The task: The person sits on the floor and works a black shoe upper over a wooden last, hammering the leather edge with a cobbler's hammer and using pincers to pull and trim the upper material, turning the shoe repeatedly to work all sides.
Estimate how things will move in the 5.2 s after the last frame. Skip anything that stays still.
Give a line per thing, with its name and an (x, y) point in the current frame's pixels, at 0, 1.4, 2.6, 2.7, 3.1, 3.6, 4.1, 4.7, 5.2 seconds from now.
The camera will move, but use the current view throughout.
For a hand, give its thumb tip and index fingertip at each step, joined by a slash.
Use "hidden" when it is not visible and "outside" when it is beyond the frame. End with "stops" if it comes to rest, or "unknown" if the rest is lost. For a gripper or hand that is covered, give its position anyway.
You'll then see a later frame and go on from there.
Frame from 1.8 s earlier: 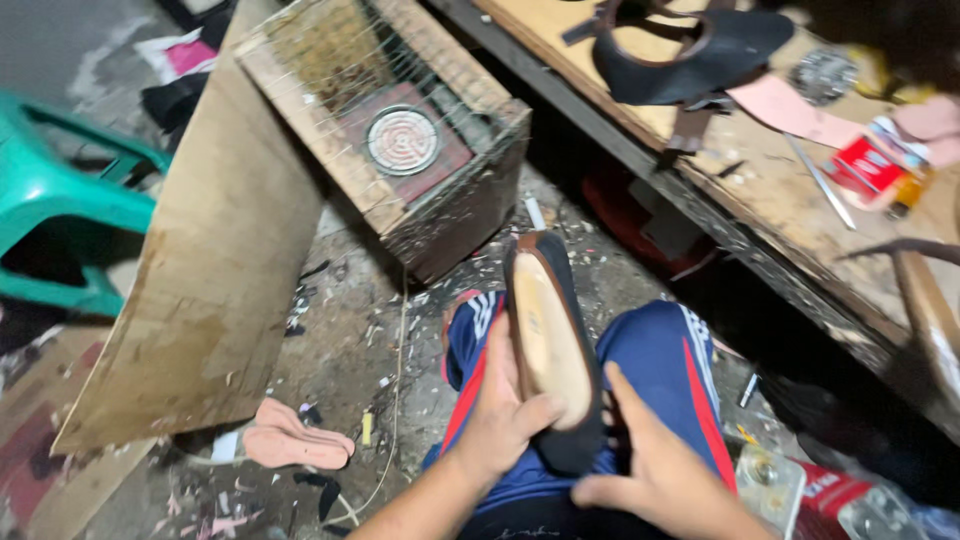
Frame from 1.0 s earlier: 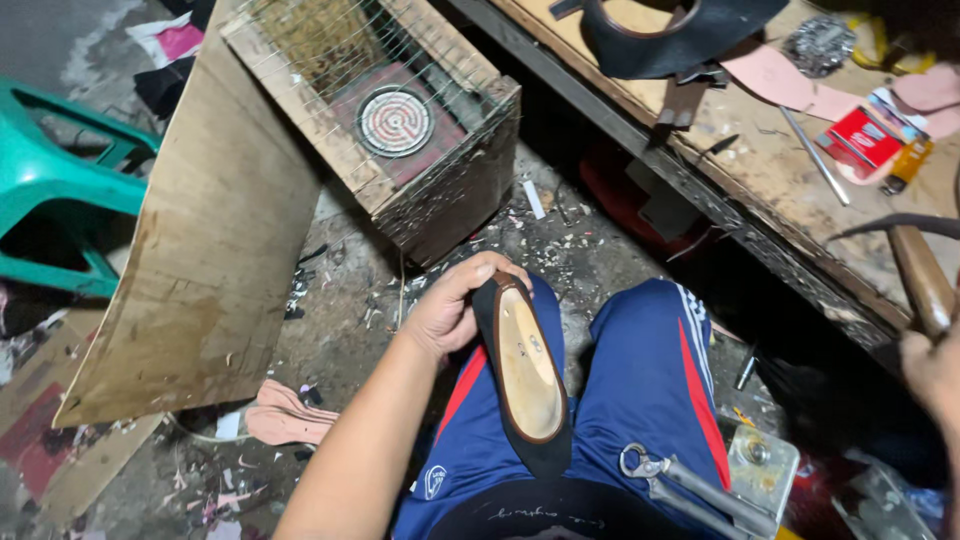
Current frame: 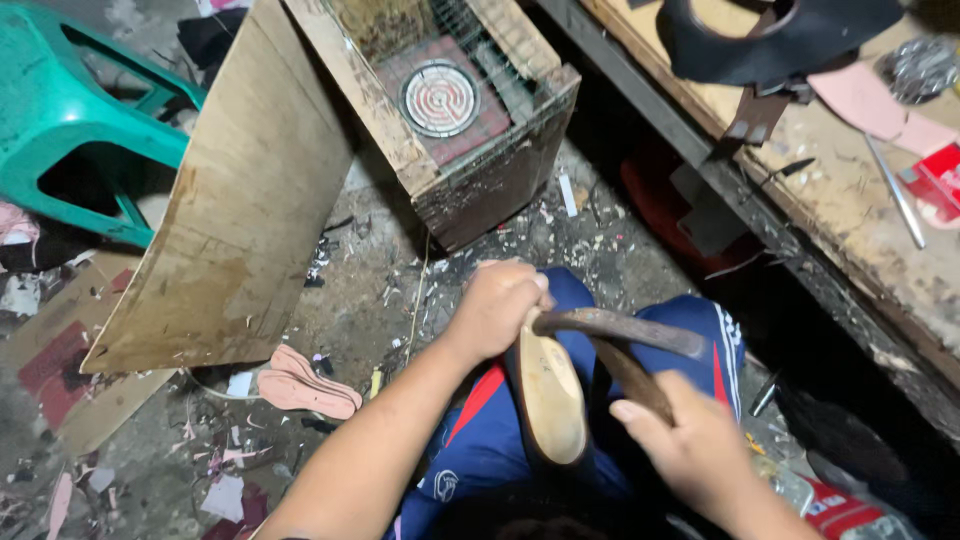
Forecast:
black shoe on wooden last: (550, 390) (581, 402) (606, 380) (605, 379) (577, 338) (653, 364) (608, 317) (559, 321) (579, 361)
cobbler's hammer with wooden handle: (630, 368) outside stops
metal pincers with grey handles: hidden hidden (658, 445) (647, 436) (622, 382) (685, 395) (652, 315) (630, 403) (616, 439)
left hand: (533, 282)/(540, 304) (570, 283)/(587, 301) (629, 353)/(616, 341) (622, 349)/(608, 340) (593, 271)/(580, 283) (666, 305)/(631, 306) (628, 228)/(600, 249) (564, 248)/(554, 259) (588, 324)/(577, 318)
right hand: (630, 414)/(645, 403) (621, 476)/(634, 428) (645, 486)/(641, 427) (631, 461)/(641, 424) (608, 397)/(613, 389) (678, 412)/(707, 394) (673, 342)/(688, 291) (617, 415)/(605, 385) (589, 420)/(574, 429)

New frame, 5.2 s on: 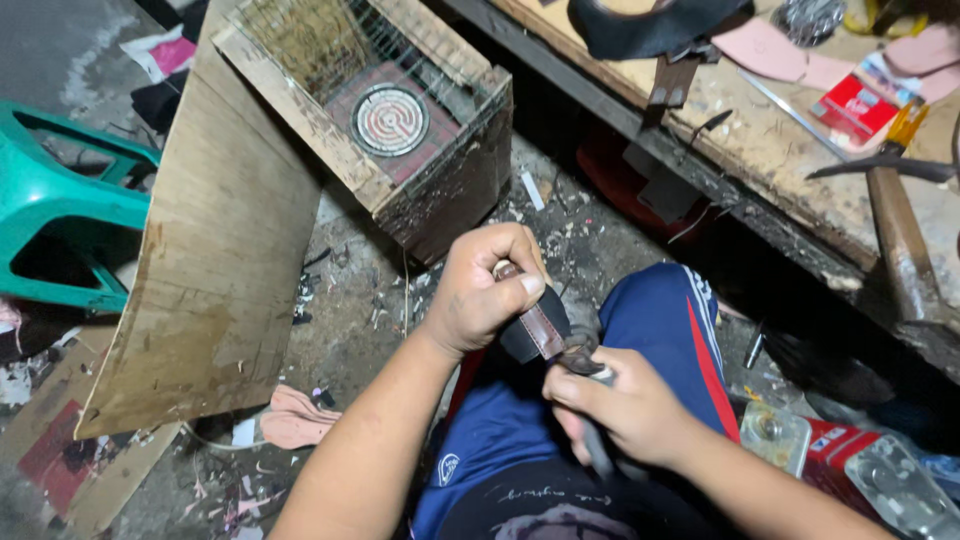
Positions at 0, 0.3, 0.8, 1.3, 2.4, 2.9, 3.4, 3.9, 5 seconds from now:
black shoe on wooden last: (533, 320) (530, 303) (555, 321) (555, 324) (533, 338) (526, 325) (517, 334) (510, 330) (493, 333)
metal pincers with grey handles: (590, 393) (585, 358) (600, 366) (587, 363) (587, 388) (559, 349) (547, 364) (531, 363) (501, 367)
left hand: (533, 282)/(525, 281) (517, 259)/(532, 261) (545, 281)/(550, 280) (538, 284)/(544, 285) (530, 362)/(548, 306) (530, 339)/(533, 295) (524, 356)/(526, 312) (513, 350)/(509, 312) (480, 357)/(473, 311)
right hand: (556, 376)/(546, 390) (567, 377)/(556, 345) (583, 389)/(590, 347) (590, 387)/(612, 365) (571, 409)/(557, 393) (561, 370)/(566, 342) (547, 376)/(560, 359) (529, 378)/(543, 361) (485, 388)/(507, 369)

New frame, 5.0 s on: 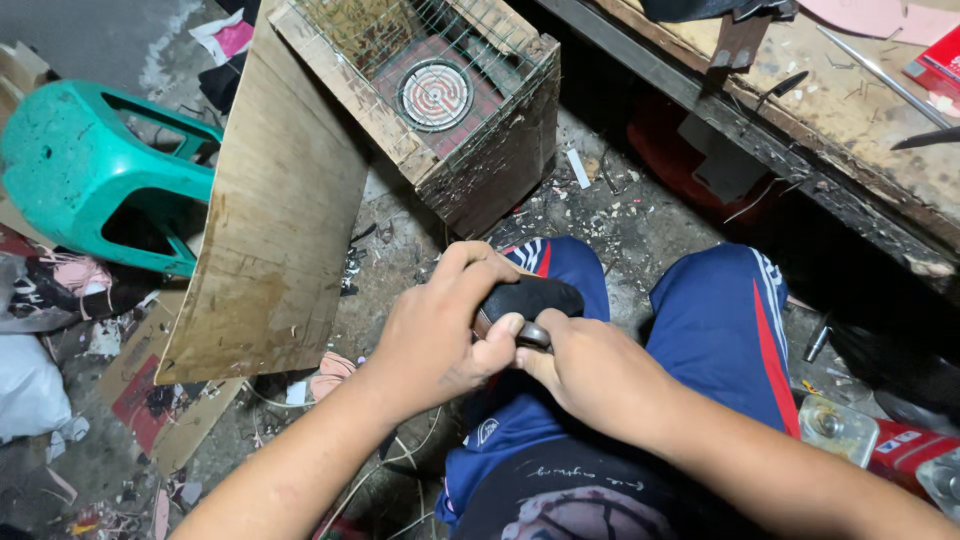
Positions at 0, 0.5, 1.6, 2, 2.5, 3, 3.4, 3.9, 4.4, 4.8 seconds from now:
black shoe on wooden last: (528, 303) (589, 300) (602, 296) (604, 293) (607, 296) (615, 311) (623, 318) (642, 307) (659, 308) (627, 320)
cobbler's hammer with wooden handle: (933, 138) (933, 138) (933, 138) (933, 138) (933, 138) (933, 138) outside (721, 319) (622, 309) (959, 184)
metal pincers with grey handles: (535, 337) (553, 340) (572, 348) (584, 372) (621, 352) (715, 445) (742, 472) stops
left hand: (514, 326)/(509, 280) (537, 323)/(547, 285) (549, 325)/(553, 281) (551, 322)/(551, 277) (551, 311)/(549, 274) (553, 317)/(551, 286) (563, 304)/(558, 279) (590, 341)/(585, 272) (590, 339)/(583, 270) (571, 361)/(567, 285)
right hand: (519, 360)/(543, 343) (566, 370)/(581, 357) (557, 369)/(566, 379) (557, 365)/(569, 382) (614, 382)/(635, 361) (716, 457)/(714, 397) (943, 239)/outside (700, 369)/(693, 371) (635, 359)/(666, 336) (932, 257)/outside

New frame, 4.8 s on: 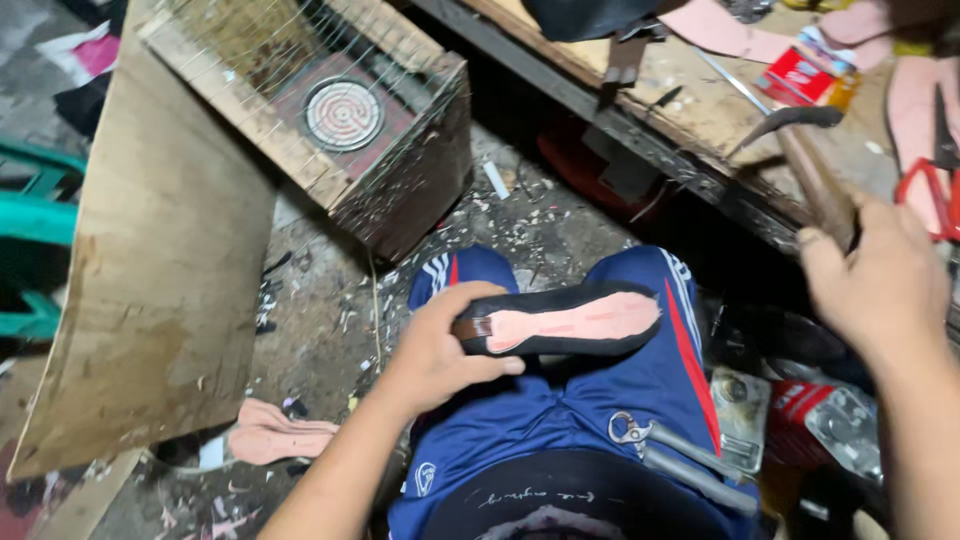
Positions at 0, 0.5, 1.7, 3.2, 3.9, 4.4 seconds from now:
black shoe on wooden last: (558, 322) (559, 341) (640, 304) (642, 297) (645, 300) (650, 302)
cobbler's hammer with wooden handle: (813, 172) (858, 193) (845, 210) stops
metal pincers with grey handles: (675, 455) (675, 455) (666, 323) (668, 317) (661, 325) (669, 328)
left hand: (510, 371)/(497, 295) (555, 293)/(564, 243) (654, 314)/(654, 256) (658, 308)/(663, 268) (662, 308)/(666, 279) (666, 314)/(670, 283)
right hand: (800, 237)/(844, 193) (805, 258)/(856, 230) (678, 347)/(677, 334) (668, 337)/(682, 326) (659, 341)/(673, 338) (667, 348)/(679, 342)

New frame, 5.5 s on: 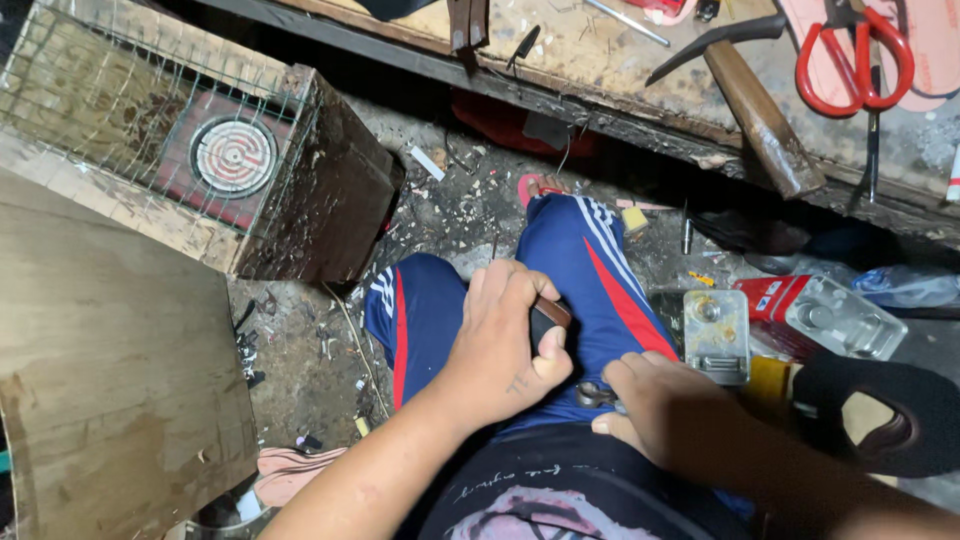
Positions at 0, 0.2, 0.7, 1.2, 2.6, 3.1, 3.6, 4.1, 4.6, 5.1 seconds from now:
black shoe on wooden last: (546, 324) (581, 341) (559, 289) (490, 298) (462, 305) (457, 313) (456, 311) (459, 307) (459, 320) (452, 321)
cobbler's hammer with wooden handle: (751, 102) (751, 102) (751, 102) (743, 128) (619, 284) (612, 298) (739, 250) (657, 325) (666, 282) (604, 331)
left hand: (557, 341)/(551, 290) (587, 356)/(585, 300) (564, 324)/(577, 232) (540, 326)/(523, 240) (530, 322)/(500, 258) (519, 326)/(478, 287) (543, 313)/(500, 261) (539, 307)/(503, 273) (499, 346)/(446, 283) (488, 348)/(432, 284)
right hand: (600, 426)/(607, 386) (610, 437)/(603, 387) (648, 305)/(652, 266) (719, 192)/(740, 160) (617, 331)/(651, 301) (593, 348)/(605, 303) (666, 321)/(680, 293) (611, 354)/(626, 330) (664, 343)/(664, 252) (610, 386)/(598, 346)

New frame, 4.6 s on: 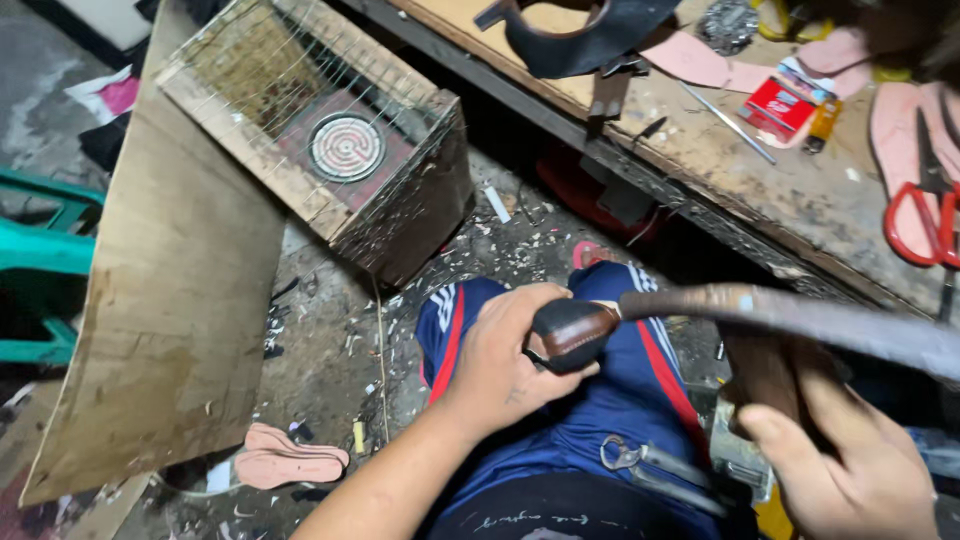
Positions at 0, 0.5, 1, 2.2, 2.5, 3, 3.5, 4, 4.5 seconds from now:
black shoe on wooden last: (567, 336) (557, 336) (544, 339) (493, 400) (505, 402) (493, 383) (553, 319) (550, 330) (567, 334)
cobbler's hammer with wooden handle: (762, 360) (682, 390) (684, 374) (633, 382) (623, 368) (670, 349) (667, 377) (671, 328) (662, 336)
left hand: (594, 372)/(568, 299) (581, 372)/(552, 297) (566, 371)/(539, 301) (468, 318)/(511, 341) (467, 303)/(529, 341) (442, 292)/(498, 306) (458, 270)/(485, 272) (499, 305)/(500, 302) (555, 360)/(537, 319)
right hand: (752, 414)/(768, 331) (682, 444)/(680, 402) (696, 443)/(695, 386) (640, 422)/(647, 355) (637, 418)/(640, 364) (662, 383)/(664, 350) (649, 399)/(637, 367) (649, 352)/(648, 311) (650, 356)/(650, 331)

